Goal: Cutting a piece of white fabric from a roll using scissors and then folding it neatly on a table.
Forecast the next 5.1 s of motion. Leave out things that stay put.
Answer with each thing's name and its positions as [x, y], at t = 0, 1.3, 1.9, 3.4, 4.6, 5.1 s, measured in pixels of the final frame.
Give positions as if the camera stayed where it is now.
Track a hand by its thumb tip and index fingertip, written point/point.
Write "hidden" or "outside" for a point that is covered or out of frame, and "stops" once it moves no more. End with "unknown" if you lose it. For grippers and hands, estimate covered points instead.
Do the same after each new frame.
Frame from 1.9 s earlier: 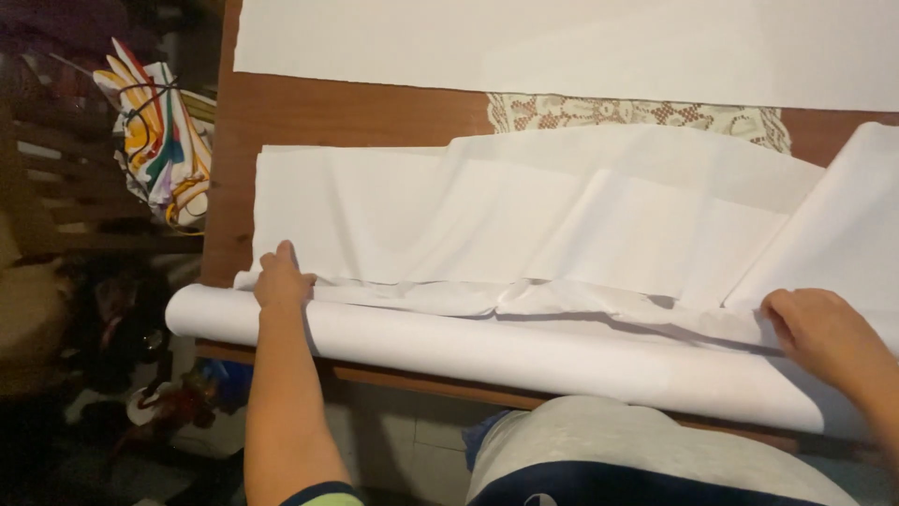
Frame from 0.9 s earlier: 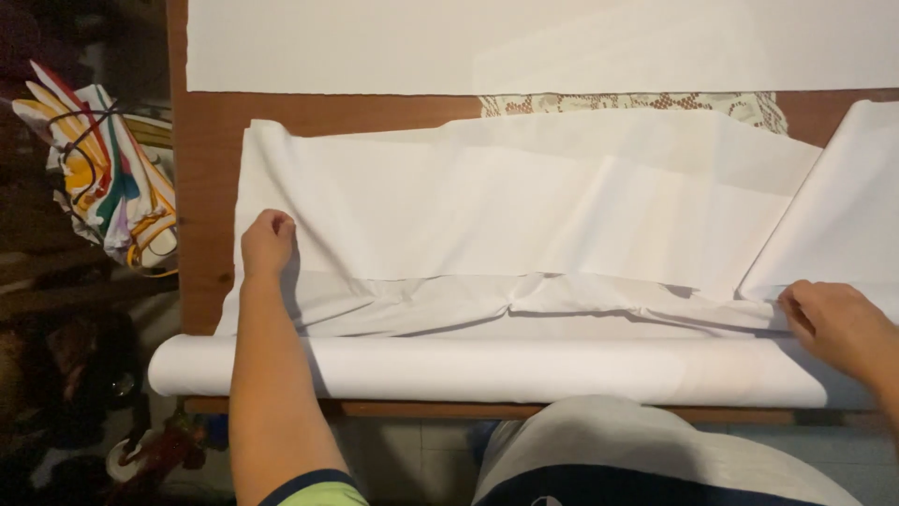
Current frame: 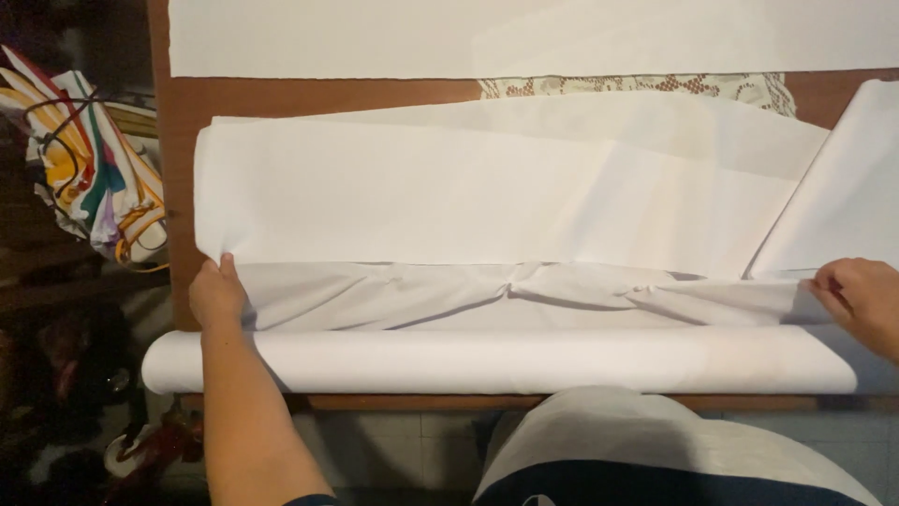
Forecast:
white fabric piece unrolled from the roll: [534, 211] [531, 212] [544, 209] [638, 209] [654, 212] [596, 224]
left hand: [223, 252]/[227, 279] [207, 256]/[210, 281] [465, 291]/[459, 267] [634, 311]/[628, 305] [747, 318]/[746, 305] [411, 296]/[399, 297]
right hand: [806, 284]/[836, 306] [850, 275]/[863, 286] [849, 285]/[861, 292] [845, 280]/[854, 285] [806, 303]/[801, 299] [797, 304]/[787, 290]

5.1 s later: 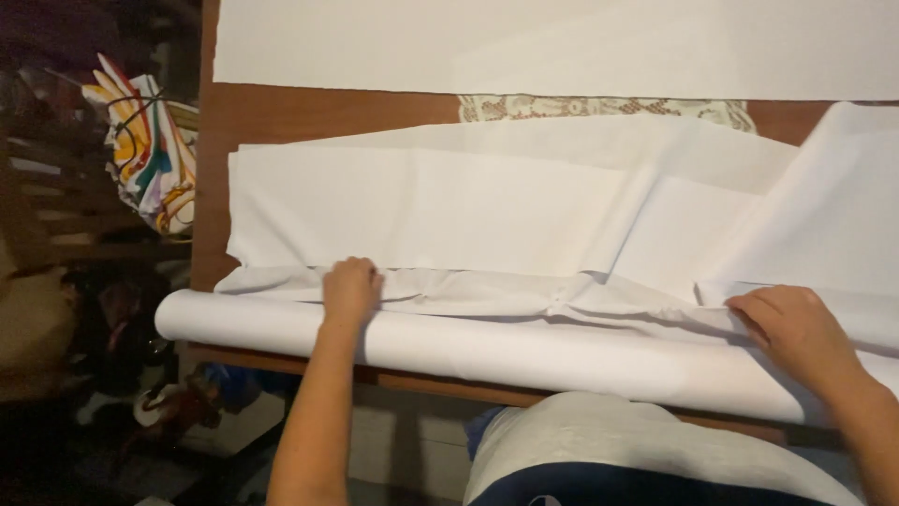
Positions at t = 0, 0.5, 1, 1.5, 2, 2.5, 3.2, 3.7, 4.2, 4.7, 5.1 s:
white fabric piece unrolled from the roll: [548, 225] [522, 216] [526, 216] [547, 218] [570, 219] [578, 221] [594, 220] [583, 216] [579, 215] [556, 215] [547, 219]
left hand: [379, 276]/[370, 277] [319, 287]/[316, 290] [296, 269]/[293, 272] [309, 278]/[306, 271] [491, 287]/[483, 287] [571, 316]/[562, 309] [670, 328]/[667, 319] [616, 321]/[604, 305] [543, 302]/[536, 304] [487, 299]/[487, 287] [458, 301]/[450, 293]
right hand: [739, 318]/[732, 304] [749, 315]/[743, 303] [779, 316]/[771, 302] [791, 315]/[780, 301] [796, 317]/[783, 308] [791, 312]/[786, 313] [797, 315]/[790, 318] [798, 305]/[794, 306] [806, 310]/[802, 305] [808, 308]/[801, 302] [815, 301]/[805, 294]

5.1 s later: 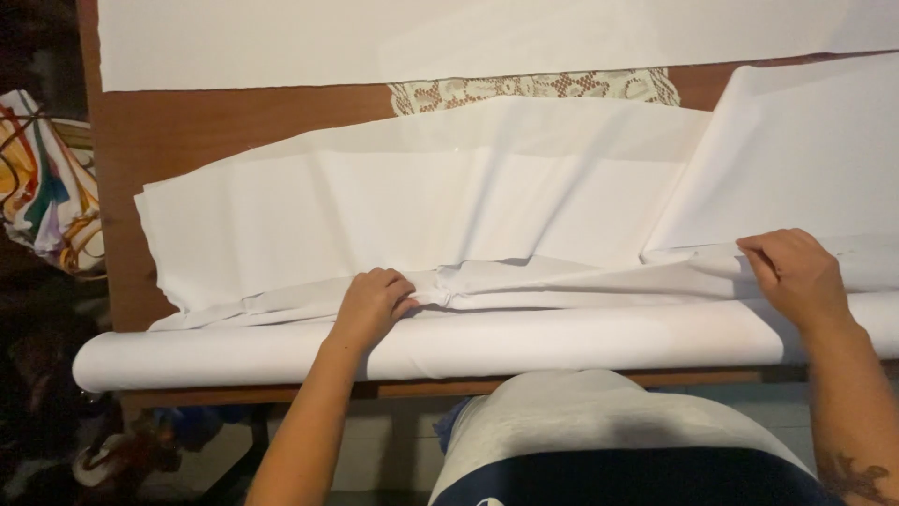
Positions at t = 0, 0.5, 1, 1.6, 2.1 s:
white fabric piece unrolled from the roll: [499, 204] [491, 205] [491, 206] [488, 205] [481, 208]
left hand: [419, 300]/[410, 292] [359, 301]/[353, 306] [327, 294]/[325, 299] [291, 304]/[299, 303] [257, 315]/[261, 304]
right hand: [752, 252]/[743, 246] [761, 258]/[755, 249] [763, 259]/[755, 250] [762, 247]/[757, 240] [767, 244]/[763, 233]

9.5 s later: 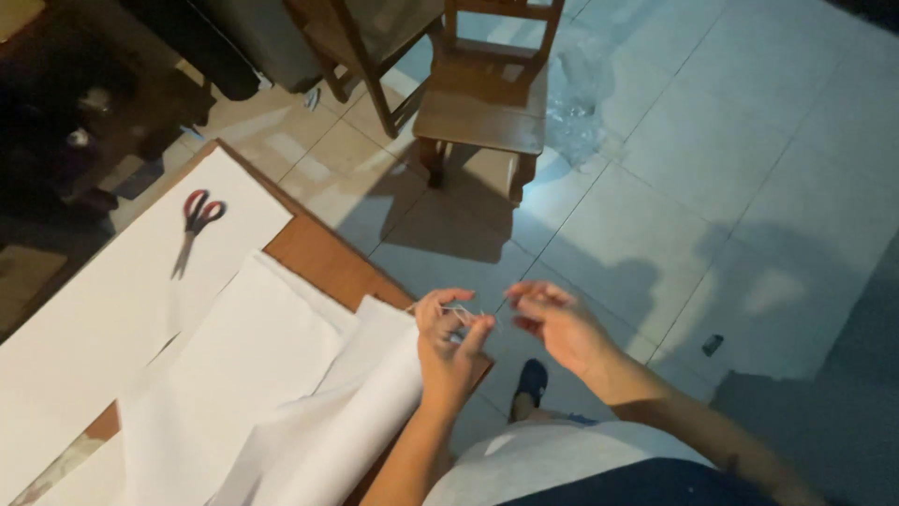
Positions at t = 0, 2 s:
left hand: [493, 322]/[480, 333] [282, 299]/[252, 305]
right hand: [522, 310]/[515, 290] [371, 94]/[372, 97]

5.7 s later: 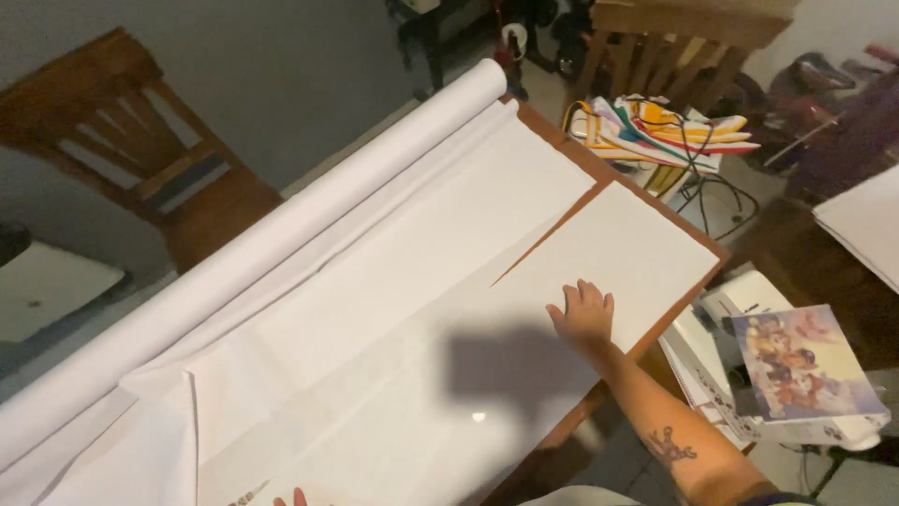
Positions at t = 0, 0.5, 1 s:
right hand: [551, 298]/[566, 285] [583, 187]/[598, 179] [564, 148]/[575, 153]

